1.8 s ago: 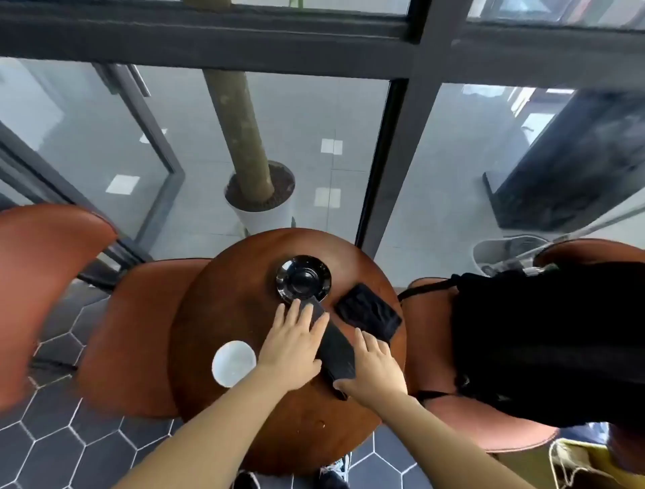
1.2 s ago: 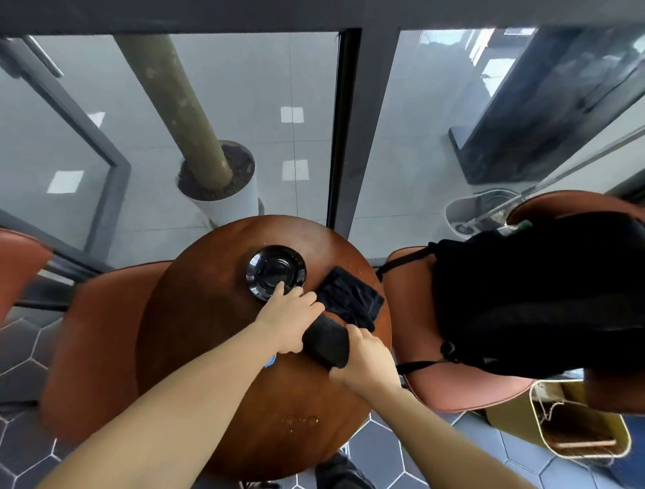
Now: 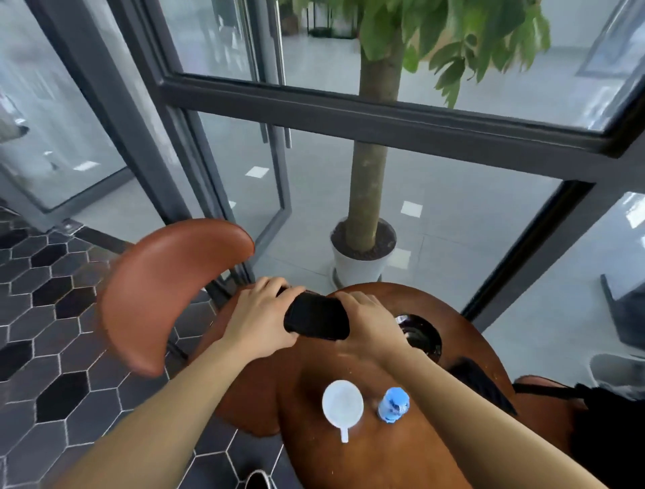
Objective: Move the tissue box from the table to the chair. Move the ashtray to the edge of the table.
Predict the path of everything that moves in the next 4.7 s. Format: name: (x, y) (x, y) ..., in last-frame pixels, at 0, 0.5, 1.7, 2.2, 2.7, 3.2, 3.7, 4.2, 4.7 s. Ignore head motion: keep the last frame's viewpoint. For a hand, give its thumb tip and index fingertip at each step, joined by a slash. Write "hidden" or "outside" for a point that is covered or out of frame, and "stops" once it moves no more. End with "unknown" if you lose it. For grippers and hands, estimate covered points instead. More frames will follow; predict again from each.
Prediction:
black tissue box: (314, 316) (240, 319) (225, 332) stops
left hand: (295, 331)/(300, 287) (223, 331)/(226, 292) (222, 347)/(216, 323) (223, 342)/(213, 311) (219, 342)/(211, 312) (215, 325)/(206, 301) (220, 331)/(216, 301) (271, 340)/(264, 302) (309, 386)/(299, 344)
right hand: (335, 341)/(334, 300) (251, 338)/(254, 300) (247, 330)/(240, 309) (244, 325)/(235, 299) (241, 326)/(235, 301) (234, 318)/(235, 295) (248, 321)/(255, 293) (309, 336)/(317, 306) (395, 377)/(397, 356)

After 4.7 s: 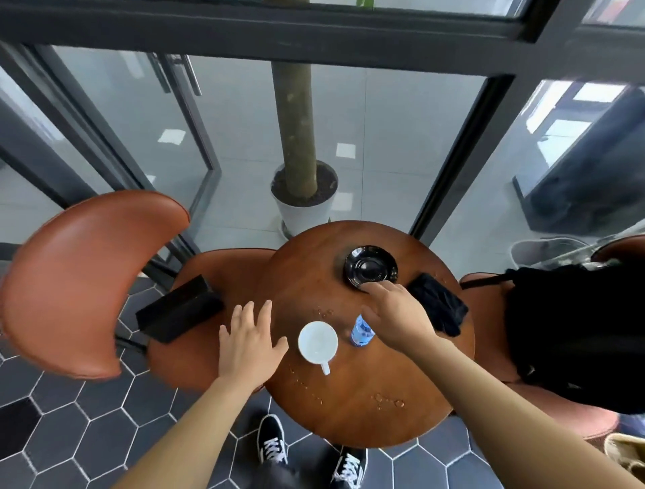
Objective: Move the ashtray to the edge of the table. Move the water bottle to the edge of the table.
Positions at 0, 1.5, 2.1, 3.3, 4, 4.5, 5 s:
glossy black ashtray dish: (370, 268) (367, 269) (306, 271) (299, 260) stops
blue water bottle: (363, 331) (363, 331) (363, 331) (363, 331) (363, 331) (368, 297) (365, 252)
left hand: (284, 337)/(264, 301) (294, 322)/(283, 304) stops
right hand: (365, 304)/(363, 285) (385, 285)/(386, 283) (331, 275)/(328, 273) (328, 271)/(327, 265) (370, 361)/(368, 314) (360, 307)/(368, 291) (358, 257)/(366, 246)

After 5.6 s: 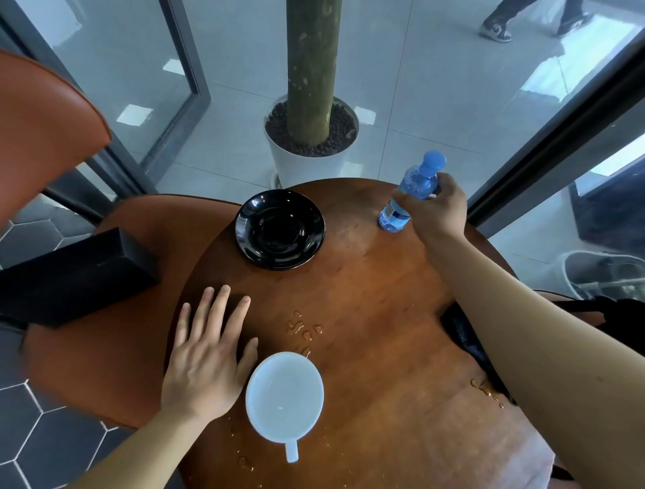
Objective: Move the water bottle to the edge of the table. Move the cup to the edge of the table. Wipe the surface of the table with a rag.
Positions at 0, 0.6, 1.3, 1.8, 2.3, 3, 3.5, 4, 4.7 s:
white cup: (284, 397) (284, 397) (284, 397) (287, 391) (314, 366) (354, 211) (353, 201) stops
black rag: (469, 341) (469, 341) (469, 341) (469, 341) (469, 341) (469, 341) (469, 341) (469, 341) (511, 351)
right hand: (396, 190)/(418, 181) (384, 214)/(412, 193) (352, 360)/(350, 354) (285, 453)/(303, 460) (325, 418)/(336, 430) (360, 235)/(363, 247) (352, 224)/(352, 233) (411, 327)/(410, 309) (443, 348)/(461, 317)

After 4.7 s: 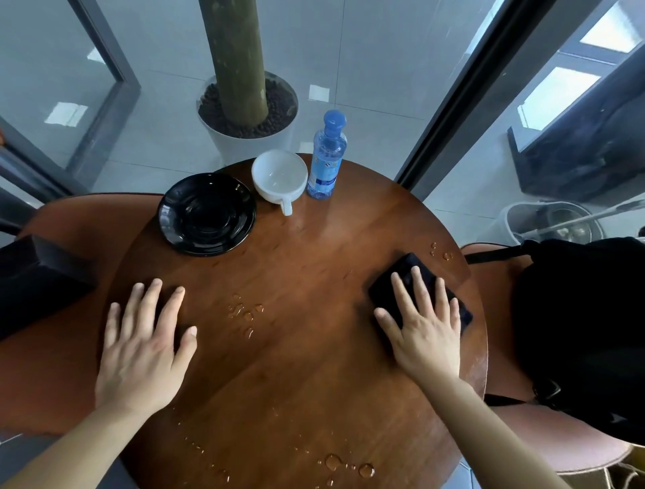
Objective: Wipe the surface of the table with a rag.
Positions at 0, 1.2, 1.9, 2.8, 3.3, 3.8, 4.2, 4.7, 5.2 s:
black rag: (415, 297) (270, 359) (284, 289) (366, 390) (409, 402) (414, 362) (426, 326) (376, 284) (448, 270)
left hand: (189, 330)/(174, 291) (188, 327)/(175, 290) (180, 329)/(177, 292) (283, 357)/(293, 316) (313, 374)/(314, 322) (309, 373)/(312, 323) (327, 333)/(318, 305) (330, 327)/(321, 288) (329, 327)/(321, 286)
right hand: (380, 308)/(397, 277) (243, 395)/(243, 349) (246, 296)/(258, 265) (361, 404)/(352, 378) (377, 413)/(405, 384) (380, 360)/(405, 334) (399, 319)/(420, 295) (351, 287)/(361, 259) (430, 257)/(452, 239)

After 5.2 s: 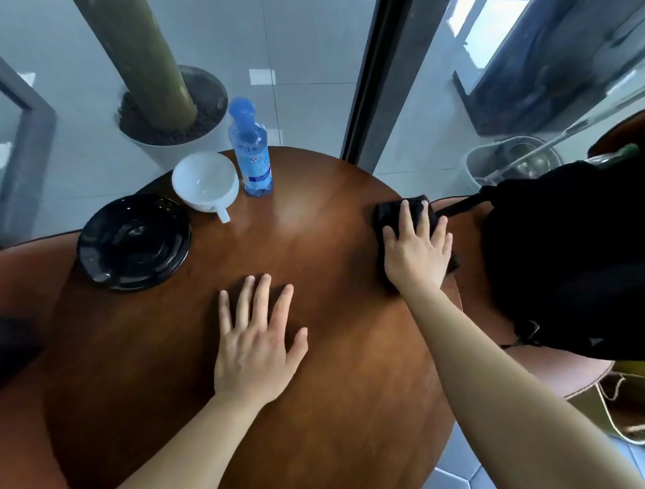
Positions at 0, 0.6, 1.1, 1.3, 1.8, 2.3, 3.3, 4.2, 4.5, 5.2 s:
black rag: (411, 237) (362, 217) (339, 196) (358, 228) (323, 291) (289, 324) outside outside (132, 465) (99, 367)
left hand: (299, 328)/(283, 288) (297, 329)/(281, 289) (299, 330)/(283, 290) (300, 329)/(284, 289) (268, 329)/(263, 291) (329, 318)/(310, 281) outside/(305, 460) outside/(289, 444) (178, 437)/(145, 400) (136, 339)/(85, 319)
right hand: (388, 229)/(407, 205) (333, 223)/(337, 193) (308, 203)/(314, 175) (349, 243)/(342, 212) (307, 309)/(298, 276) (347, 280)/(345, 249) (289, 371)/(276, 330) stops

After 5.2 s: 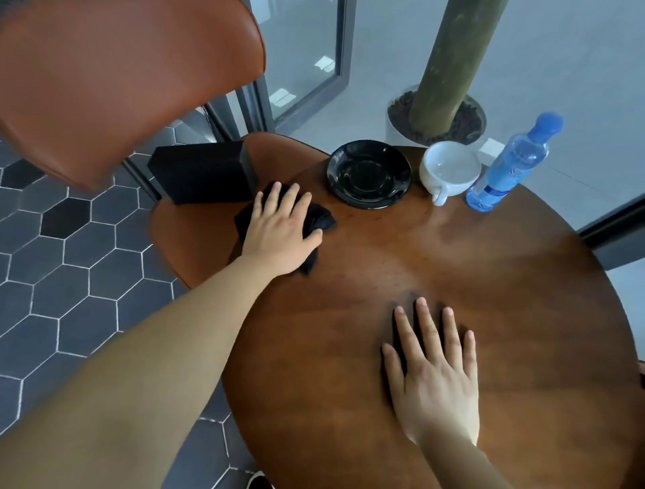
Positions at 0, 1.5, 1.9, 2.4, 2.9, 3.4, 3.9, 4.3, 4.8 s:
black rag: (285, 227) (341, 385) (425, 409) (505, 458) (535, 433) (556, 392) (586, 346) (587, 336) (612, 335)
left hand: (316, 229)/(302, 194) (298, 356)/(278, 306) (299, 354)/(278, 305) (369, 428)/(363, 368) (517, 440)/(528, 379) (537, 392)/(546, 347) (566, 334)/(596, 304) (571, 326)/(603, 297) (530, 325)/(558, 311)
right hand: (391, 348)/(405, 310) (330, 355)/(337, 315) (399, 377)/(426, 339) (490, 431)/(495, 382) (527, 439)/(556, 397) (565, 414)/(570, 368) (588, 366)/(612, 321) (587, 357)/(623, 318) (574, 362)/(593, 312)

